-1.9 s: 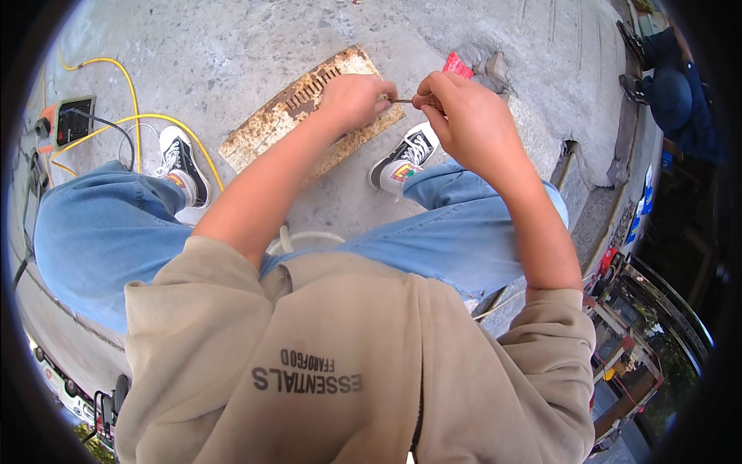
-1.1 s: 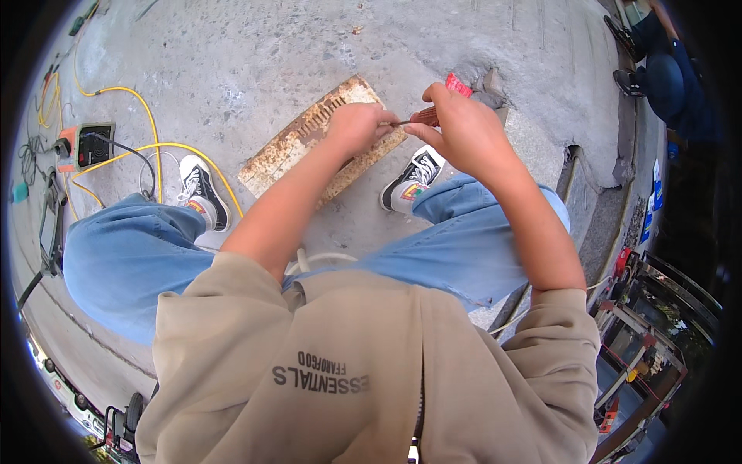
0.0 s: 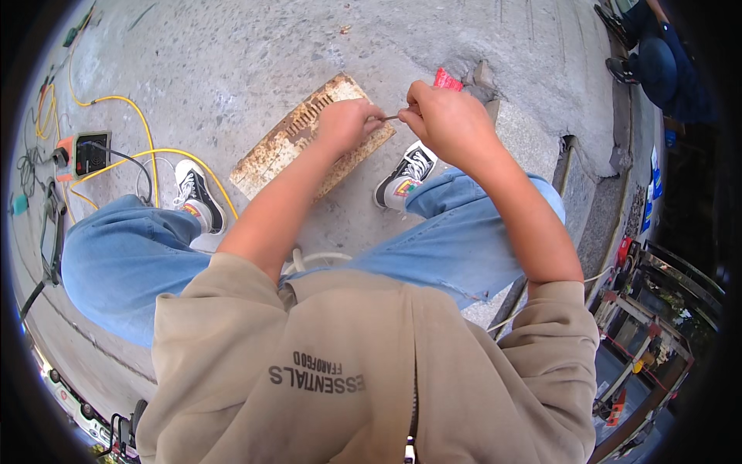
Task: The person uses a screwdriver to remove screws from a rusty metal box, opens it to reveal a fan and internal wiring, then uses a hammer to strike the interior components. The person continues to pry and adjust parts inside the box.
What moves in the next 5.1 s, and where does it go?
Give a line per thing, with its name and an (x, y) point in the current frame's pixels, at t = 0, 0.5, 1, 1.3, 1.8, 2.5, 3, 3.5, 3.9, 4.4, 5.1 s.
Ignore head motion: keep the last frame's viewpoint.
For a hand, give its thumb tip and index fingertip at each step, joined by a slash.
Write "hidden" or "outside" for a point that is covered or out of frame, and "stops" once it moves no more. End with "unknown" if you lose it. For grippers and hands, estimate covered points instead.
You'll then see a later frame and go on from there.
screwdriver with reddish-brown handle: (412, 113) (410, 113) (410, 115) (413, 112) (417, 104) (281, 148) (250, 162) (255, 157) (249, 163) (253, 167) (246, 170)
rusty white metal box with vents: (313, 142) (313, 142) (313, 142) (313, 142) (312, 142) (307, 157) (300, 161) (297, 163) (298, 163) (284, 167) (283, 164)
left hand: (383, 125)/(382, 118) (381, 123)/(383, 116) (382, 124)/(379, 117) (380, 125)/(379, 120) (377, 115)/(370, 111) (233, 164)/(242, 170) (250, 163)/(257, 169) (251, 162)/(260, 167) (253, 162)/(263, 164) (247, 164)/(262, 159) (241, 160)/(265, 172)
right hand: (414, 117)/(422, 110) (412, 116)/(416, 105) (411, 118)/(415, 107) (414, 118)/(416, 107) (429, 109)/(416, 101) (282, 155)/(277, 144) (254, 165)/(247, 161) (257, 157)/(256, 152) (246, 175)/(256, 161) (264, 174)/(265, 161) (239, 179)/(252, 180)

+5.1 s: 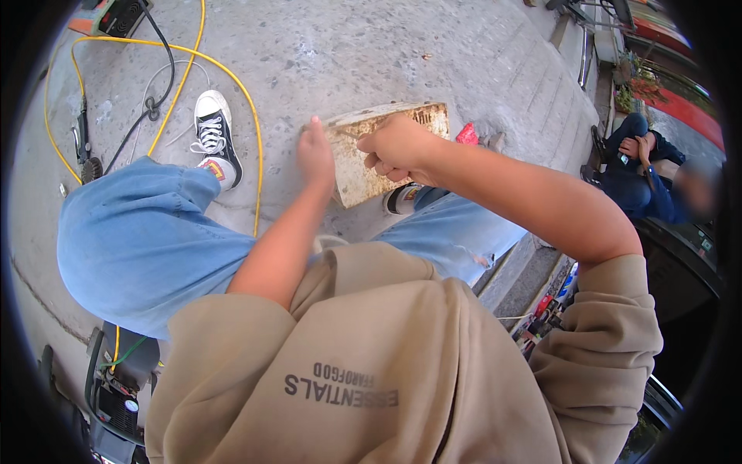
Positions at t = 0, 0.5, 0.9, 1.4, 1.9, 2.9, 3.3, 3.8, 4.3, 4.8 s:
left hand: (313, 120)/(325, 141) (315, 129)/(325, 144) (318, 131)/(327, 145) (316, 129)/(327, 142) (316, 127)/(326, 140) (336, 136)/(345, 126) (336, 138)/(344, 127) (341, 134)/(343, 119) (338, 136)/(346, 128) (337, 136)/(342, 127)
right hand: (359, 146)/(365, 153) (386, 167)/(378, 153) (374, 170)/(375, 155) (365, 159)/(378, 159) (367, 155)/(373, 134) (374, 140)/(386, 140) (384, 160)/(371, 139) (374, 150)/(371, 137) (373, 146)/(379, 133) (379, 146)/(377, 131)

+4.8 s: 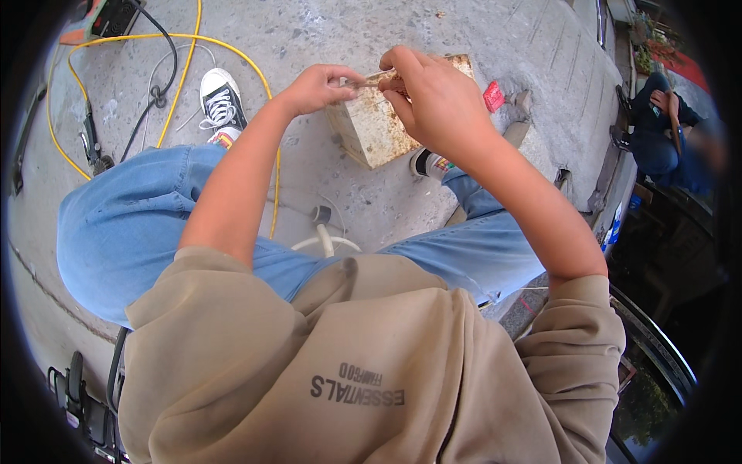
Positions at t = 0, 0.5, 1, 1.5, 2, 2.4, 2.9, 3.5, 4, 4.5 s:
left hand: (354, 95)/(359, 86) (356, 96)/(361, 86) (351, 98)/(359, 86) (344, 92)/(359, 86) (339, 83)/(351, 82) (343, 90)/(356, 86) stops
right hand: (400, 91)/(396, 74) (393, 99)/(399, 84) (399, 105)/(392, 84) (396, 109)/(387, 89) (403, 100)/(395, 78) (413, 100)/(406, 75) (412, 102)/(404, 83) (407, 99)/(403, 80) (413, 101)/(412, 85) (410, 101)/(404, 81)

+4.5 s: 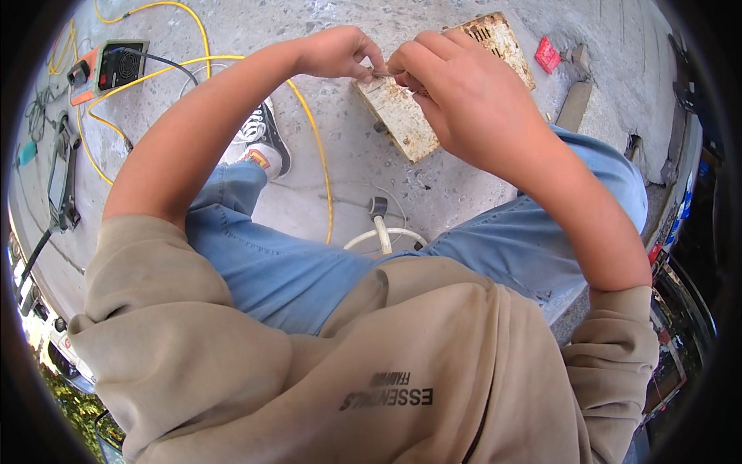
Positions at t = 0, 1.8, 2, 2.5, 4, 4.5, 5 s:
screwdriver with reddish-brown handle: (410, 79) (417, 70) (418, 71) (416, 73) (428, 82) (436, 81) (436, 82)
left hand: (366, 82)/(382, 74) (371, 82)/(379, 74) (373, 84)/(376, 77) (370, 82)/(379, 73) (374, 78)/(374, 68) (367, 79)/(376, 74) (379, 62)/(371, 71)
right hand: (427, 87)/(410, 67) (420, 85)/(428, 57) (424, 84)/(426, 59) (423, 81)/(423, 59) (435, 88)/(429, 76) (444, 85)/(436, 73) (438, 91)/(434, 71)

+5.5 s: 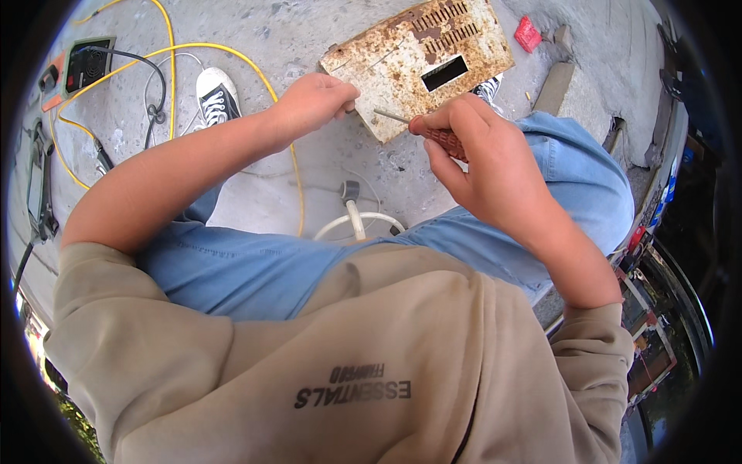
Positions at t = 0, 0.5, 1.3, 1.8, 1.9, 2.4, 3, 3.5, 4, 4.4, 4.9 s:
screwdriver with reddish-brown handle: (425, 129) (424, 143) (409, 139) (409, 136) (410, 133) (397, 135) (398, 145) (400, 148) (405, 155) (408, 150) (414, 140)
left hand: (358, 94)/(344, 112) (368, 131)/(363, 139) (368, 135)/(356, 125) (384, 127)/(369, 131) (385, 128)/(368, 131) (386, 128)/(367, 130) (385, 128)/(365, 129) (382, 126)/(364, 128) (380, 127)/(359, 129) (387, 132)/(369, 139) (371, 128)/(367, 134)
right hand: (440, 144)/(434, 126) (431, 158)/(434, 144) (413, 151)/(425, 137) (405, 148)/(416, 149) (409, 143)/(419, 136) (391, 155)/(394, 133) (406, 156)/(402, 140) (400, 167)/(407, 147) (419, 170)/(407, 158) (425, 160)/(413, 147) (416, 154)/(418, 137)

